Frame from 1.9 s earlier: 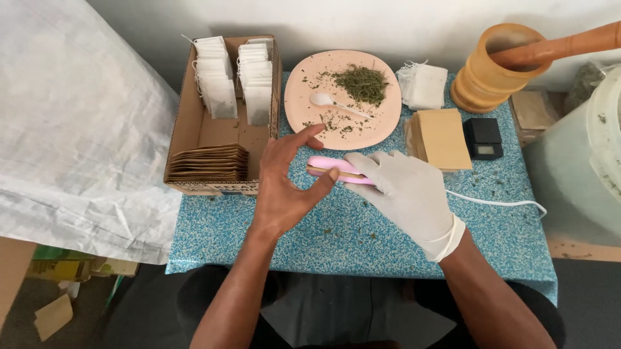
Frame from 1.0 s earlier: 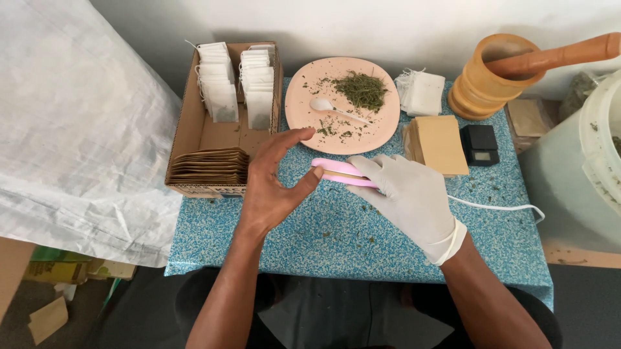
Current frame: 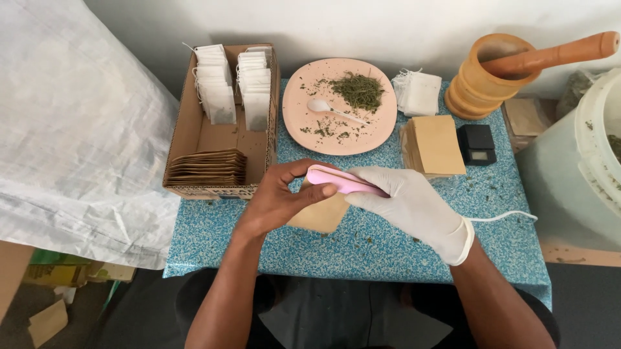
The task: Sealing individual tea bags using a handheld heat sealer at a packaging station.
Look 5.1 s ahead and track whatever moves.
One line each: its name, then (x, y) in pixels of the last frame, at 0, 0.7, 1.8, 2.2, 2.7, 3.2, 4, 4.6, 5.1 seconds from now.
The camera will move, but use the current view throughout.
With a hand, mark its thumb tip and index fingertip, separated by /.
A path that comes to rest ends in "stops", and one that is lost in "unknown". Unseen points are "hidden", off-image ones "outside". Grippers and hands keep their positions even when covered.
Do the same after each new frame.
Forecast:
pink handheld heat sealer: (347, 183) (350, 175) (351, 181) (354, 189) (334, 190) (345, 188) (350, 189) (357, 172) (359, 173)
brown paper sachet: (321, 207) (323, 198) (330, 197) (336, 204) (335, 208) (330, 202) (336, 200) (333, 188) (333, 191)
left hand: (335, 191)/(338, 171) (335, 176)/(334, 164) (337, 186)/(338, 168) (340, 198)/(342, 180) (336, 200)/(342, 181) (326, 192)/(332, 175) (333, 198)/(341, 174) (334, 184)/(338, 176) (330, 180)/(336, 179)
right hand: (350, 197)/(344, 174) (369, 191)/(352, 165) (359, 194)/(345, 144) (353, 209)/(333, 159) (356, 208)/(326, 184) (362, 209)/(336, 174) (348, 206)/(348, 178) (356, 180)/(352, 163) (356, 182)/(349, 166)

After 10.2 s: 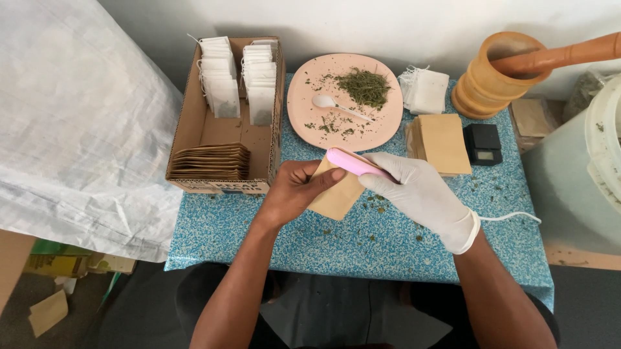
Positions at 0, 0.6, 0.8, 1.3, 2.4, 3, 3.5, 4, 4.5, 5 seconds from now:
left hand: (336, 176)/(339, 183) (345, 186)/(345, 189) (343, 186)/(343, 190) (341, 185)/(340, 193) stops

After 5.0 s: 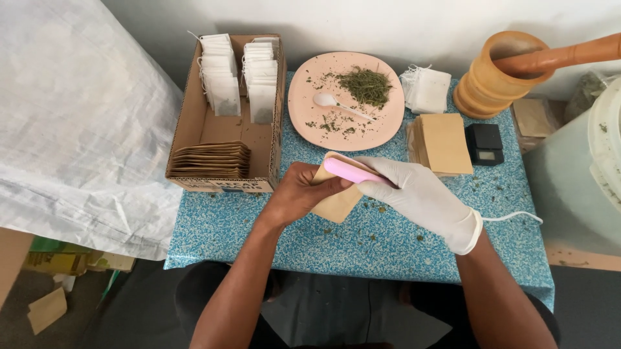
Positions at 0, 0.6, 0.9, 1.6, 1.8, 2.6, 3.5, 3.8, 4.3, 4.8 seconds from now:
pink handheld heat sealer: (361, 174) (407, 138) (383, 166) (365, 194) (362, 194) (371, 196) stops
brown paper sachet: (337, 193) (325, 173) (319, 169) (334, 171) (330, 166) (329, 151) (351, 179) (347, 182) (328, 171) (212, 105)
left hand: (343, 184)/(340, 194) (333, 165)/(290, 184) (326, 159)/(296, 185) (340, 162)/(335, 179) (336, 153)/(335, 171) (326, 145)/(333, 150) (340, 166)/(346, 160) (339, 178)/(347, 168) (318, 166)/(328, 161) (199, 97)/(205, 92)
right hand: (355, 184)/(351, 158) (405, 156)/(407, 124) (374, 178)/(372, 155) (355, 204)/(363, 178) (349, 188)/(356, 167) (365, 161)/(365, 156) (377, 166)/(367, 163) (368, 173)/(362, 173) (376, 164)/(364, 161) (392, 167)/(382, 165)

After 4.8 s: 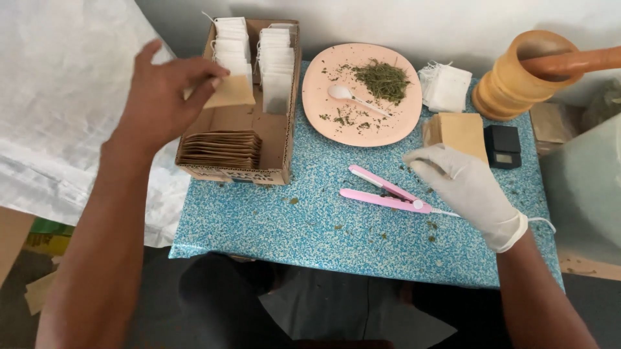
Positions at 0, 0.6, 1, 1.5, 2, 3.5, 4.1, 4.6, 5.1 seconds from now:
brown paper sachet: (229, 91) (238, 121) (237, 124) (242, 131) hidden hidden hidden hidden hidden
white tea bag: (277, 94) (277, 94) (277, 94) (277, 94) (277, 94) (277, 92) (270, 86) (255, 42) (369, 143)
left hand: (216, 82)/(222, 77) (233, 115)/(236, 114) (236, 123)/(233, 121) (238, 121)/(245, 118) (257, 127)/(249, 137) (269, 91)/(258, 96) (257, 81)/(250, 78) (249, 45)/(240, 49) (344, 151)/(339, 143)
right hand: (413, 166)/(401, 163) (414, 165)/(406, 162) (407, 171)/(397, 166) (377, 193)/(380, 168) (375, 202)/(375, 171) (380, 203)/(379, 172) (383, 201)/(385, 173) (383, 202)/(383, 168) (394, 140)/(389, 122)

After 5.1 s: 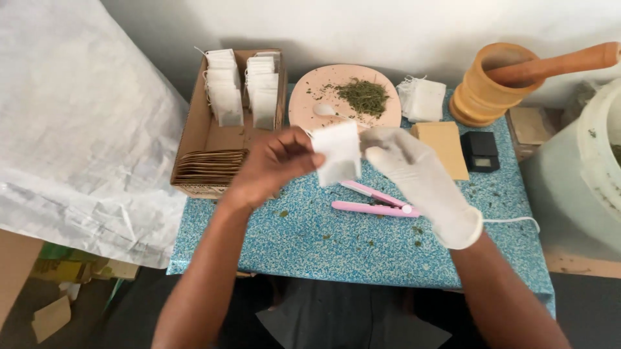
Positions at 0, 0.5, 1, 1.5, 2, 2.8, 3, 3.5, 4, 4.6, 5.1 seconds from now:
pink handheld heat sealer: (377, 203) (377, 203) (377, 203) (377, 203) (377, 203) (369, 198) (387, 181) (382, 186) (374, 186) stops
white tea bag: (338, 153) (358, 167) (344, 174) (343, 175) (351, 181) (318, 172) (314, 171) (343, 186) (358, 187) stops
left hand: (320, 162)/(315, 155) (344, 188)/(333, 191) (336, 174)/(332, 145) (336, 177)/(331, 142) (338, 187)/(338, 146) (310, 179)/(306, 135) (306, 180)/(299, 136) (332, 195)/(331, 154) (342, 197)/(345, 159) (343, 194)/(351, 156) (344, 193)/(349, 156)
right hand: (361, 149)/(359, 133) (363, 158)/(367, 157) (348, 167)/(350, 170) (357, 177)/(358, 164) (361, 174)/(360, 166) (369, 210)/(372, 188) (387, 194)/(393, 169) (385, 204)/(376, 180) (376, 202)/(373, 181) (370, 196)/(369, 172) (373, 193)/(368, 172)

